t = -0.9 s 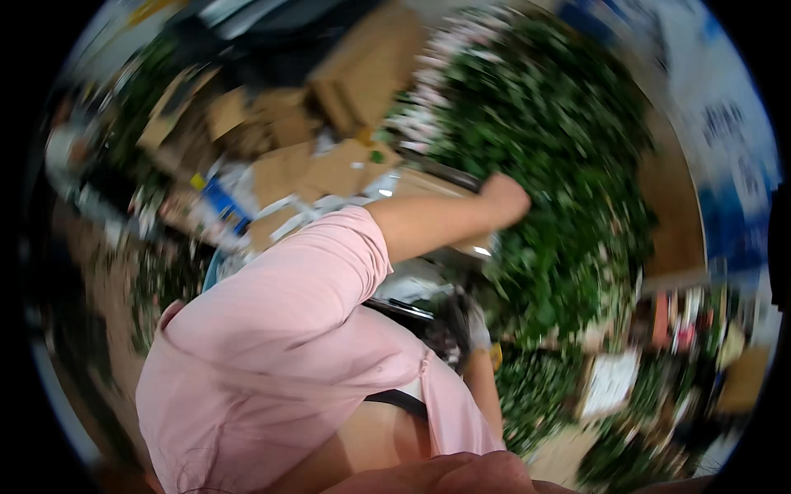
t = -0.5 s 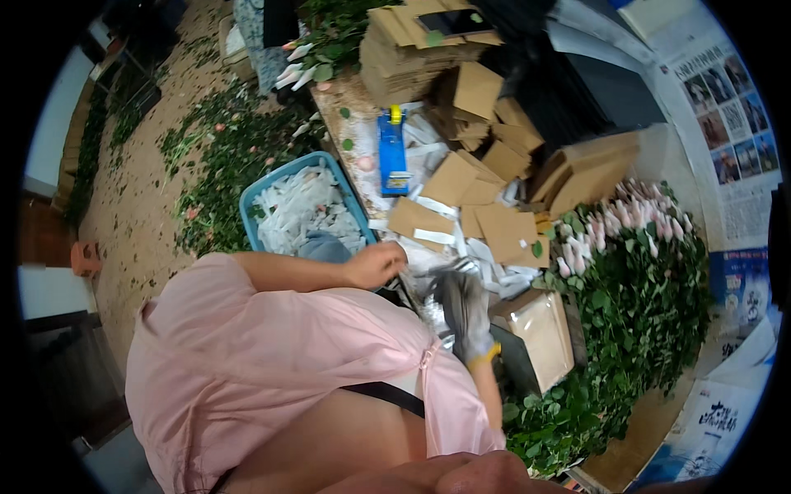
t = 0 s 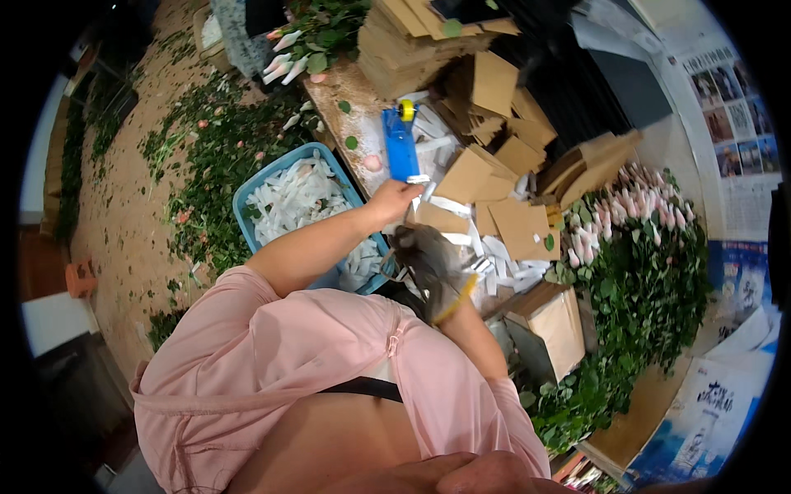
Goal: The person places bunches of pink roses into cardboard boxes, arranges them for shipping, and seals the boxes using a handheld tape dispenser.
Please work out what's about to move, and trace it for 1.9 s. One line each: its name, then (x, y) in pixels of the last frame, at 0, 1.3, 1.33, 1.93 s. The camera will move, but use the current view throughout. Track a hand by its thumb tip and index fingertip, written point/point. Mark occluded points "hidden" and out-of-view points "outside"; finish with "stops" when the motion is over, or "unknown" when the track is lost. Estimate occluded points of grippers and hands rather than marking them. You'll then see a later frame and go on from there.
brown cardboard sheet with adhesive strip: (551, 330) (551, 330) (572, 324) (582, 345)
white backing paper strip: (418, 179) (392, 236) (392, 236) hidden
left hand: (425, 191)/(420, 200) (431, 334)/(438, 332) (434, 336)/(440, 334) (545, 276)/(538, 284)
right hand: (413, 229)/(405, 231) (529, 318)/(530, 298) (529, 314)/(530, 296) (557, 378)/(564, 368)

